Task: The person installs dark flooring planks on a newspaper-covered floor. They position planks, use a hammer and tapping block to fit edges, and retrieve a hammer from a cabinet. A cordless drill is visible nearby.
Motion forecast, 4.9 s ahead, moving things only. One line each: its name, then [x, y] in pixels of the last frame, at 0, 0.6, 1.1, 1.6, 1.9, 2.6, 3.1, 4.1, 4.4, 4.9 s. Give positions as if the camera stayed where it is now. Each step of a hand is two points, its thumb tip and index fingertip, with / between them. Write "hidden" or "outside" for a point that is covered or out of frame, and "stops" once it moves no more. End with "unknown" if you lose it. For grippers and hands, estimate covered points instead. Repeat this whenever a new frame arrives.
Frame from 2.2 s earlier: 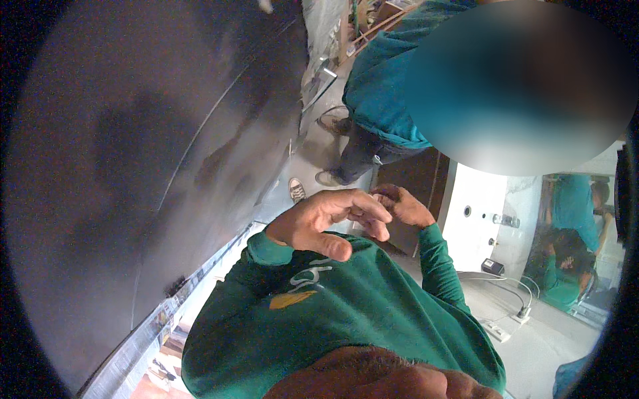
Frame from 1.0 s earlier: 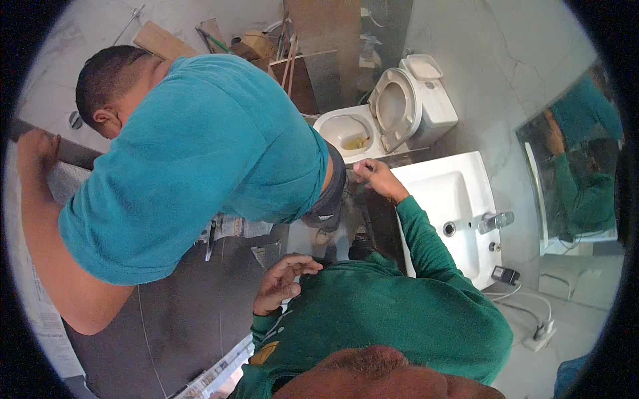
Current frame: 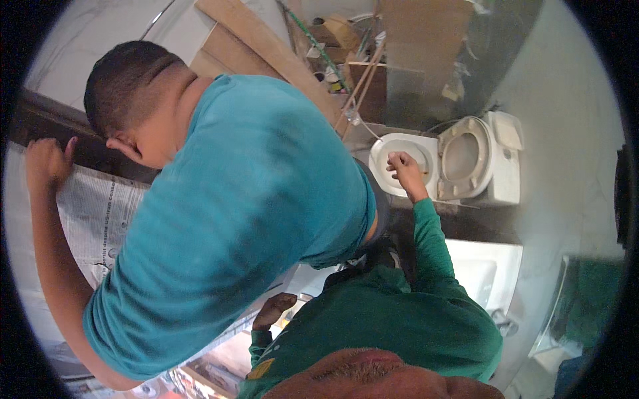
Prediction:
thin light wooden strip: hidden hidden hidden [303, 251] [314, 248] [299, 272] [277, 293] [292, 335] [292, 330] [320, 298]
left hand: [295, 300]/[297, 298] [43, 176]/[34, 183] [269, 285]/[261, 286] [312, 304]/[304, 302] [326, 316]/[327, 317] [314, 353]/[316, 352] [325, 377]/[328, 375] [238, 372]/[237, 364] [237, 363]/[238, 355] [262, 345]/[263, 336]
right hand: [399, 159]/[395, 160] [356, 153]/[361, 150] [407, 175]/[410, 174] [378, 252]/[384, 238] [275, 232]/[281, 221] [282, 296]/[281, 290] [264, 324]/[263, 317] [260, 351]/[265, 345] [265, 346]/[266, 340] [290, 313]/[293, 309]

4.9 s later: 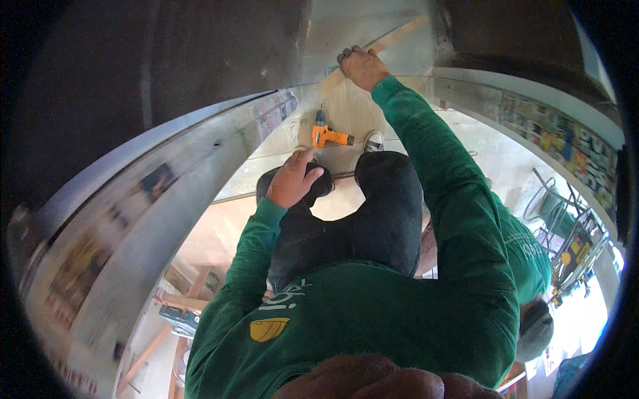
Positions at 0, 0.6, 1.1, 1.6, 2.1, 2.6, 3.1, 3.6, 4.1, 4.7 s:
thin light wooden strip: [373, 49] [370, 43] [363, 40] [352, 30] [353, 28] hidden hidden hidden [305, 65] [355, 29]
flat metal chisel: [345, 74] [345, 74] [345, 74] [345, 74] [350, 71] [349, 79] [346, 76] [343, 73] [335, 58] [322, 52]
left hand: [320, 171]/[311, 149] [329, 126]/[323, 106] [307, 105]/[299, 88] [316, 103]/[305, 89] [331, 66]/[324, 56] [324, 55]/[318, 49] [315, 59]/[312, 46] [318, 61]/[315, 59] [328, 67]/[317, 61] [325, 63]/[310, 62]
right hand: [347, 70]/[346, 63] [341, 61]/[333, 55] [328, 63]/[321, 59] [326, 58]/[318, 54] [366, 66]/[363, 57] [364, 81]/[363, 75] [348, 88]/[350, 83] [353, 75]/[355, 71] [342, 56]/[345, 53] [332, 51]/[331, 47]

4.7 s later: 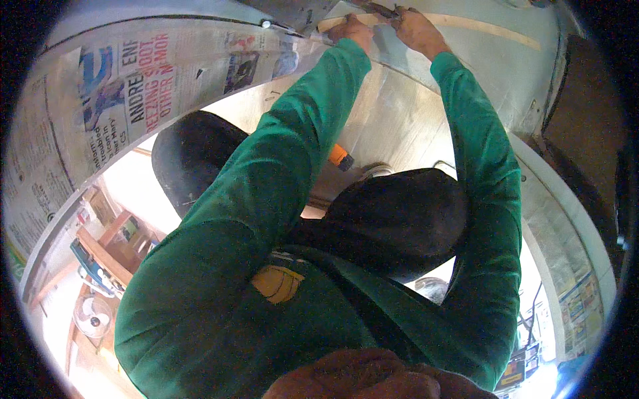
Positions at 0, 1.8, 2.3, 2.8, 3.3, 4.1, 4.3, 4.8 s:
flat metal chisel: [381, 11] hidden [439, 154] stops
right hand: [395, 22]/[397, 16] [315, 30]/[332, 22] [307, 36]/[314, 39] [293, 35]/[301, 35] [294, 36]/[303, 38] [381, 91]/[384, 91] [394, 124]/[395, 124] [388, 125]/[387, 122]

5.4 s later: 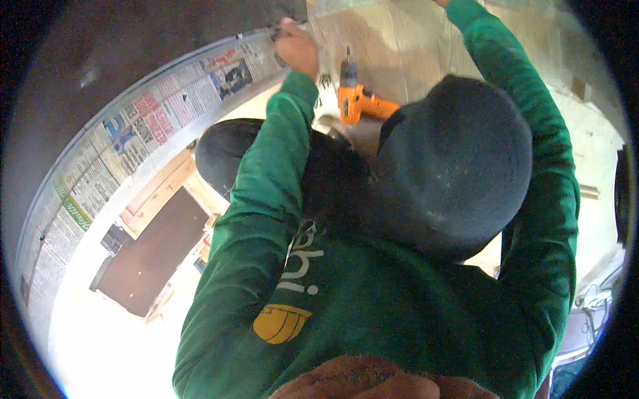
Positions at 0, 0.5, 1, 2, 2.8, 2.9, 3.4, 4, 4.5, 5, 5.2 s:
left hand: [298, 26]/[297, 29] [340, 2]/outside outside outside outside outside outside [317, 28]/[311, 19] [350, 44]/[359, 42] [363, 52]/[368, 36] [374, 77]/[377, 51]
right hand: outside outside outside outside outside outside outside [489, 41]/[514, 25] [518, 157]/[537, 149] [383, 132]/[419, 58] [391, 154]/[442, 86]

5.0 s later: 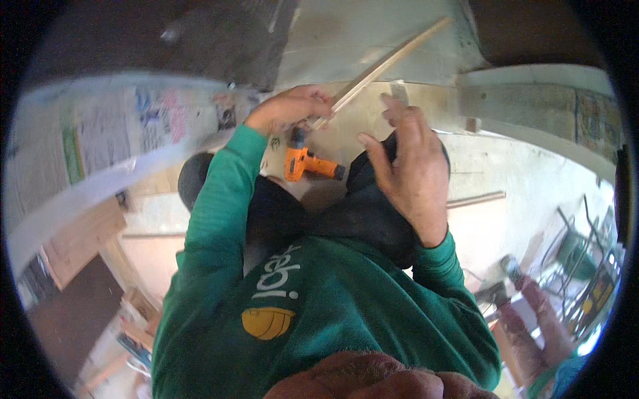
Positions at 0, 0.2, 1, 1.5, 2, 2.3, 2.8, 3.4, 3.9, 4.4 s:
thin light wooden strip: [379, 68] [390, 63] [388, 81] [231, 294] outside [545, 385] hidden hidden hidden hidden
left hand: [329, 114]/[329, 104] [335, 132]/[334, 116] [281, 204]/[258, 210] [191, 342]/[176, 318] outside unknown
right hand: [372, 139]/[392, 102] [377, 149]/[400, 113] [395, 243]/[408, 225] [386, 366]/[396, 354] outside unknown

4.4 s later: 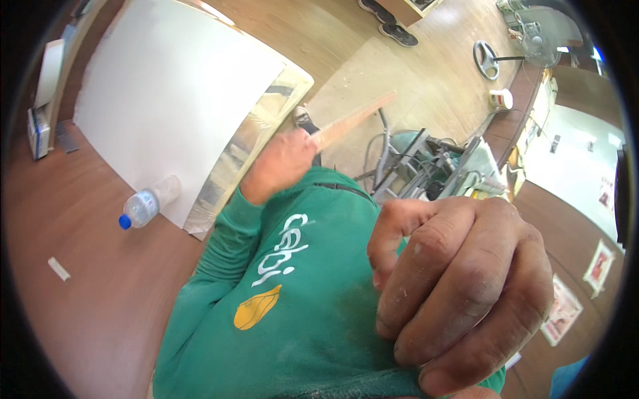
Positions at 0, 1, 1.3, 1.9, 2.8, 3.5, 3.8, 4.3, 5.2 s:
thin light wooden strip: [349, 120] outside outside [294, 8] outside outside outside outside outside
left hand: [315, 146]/[310, 150] outside/[296, 1] outside [250, 1]/[246, 11] outside/[309, 1] outside [351, 1]/[356, 6] [352, 5]/[354, 14] [353, 2]/[346, 6]
right hand: outside/[439, 385] outside outside outside outside outside outside outside outside

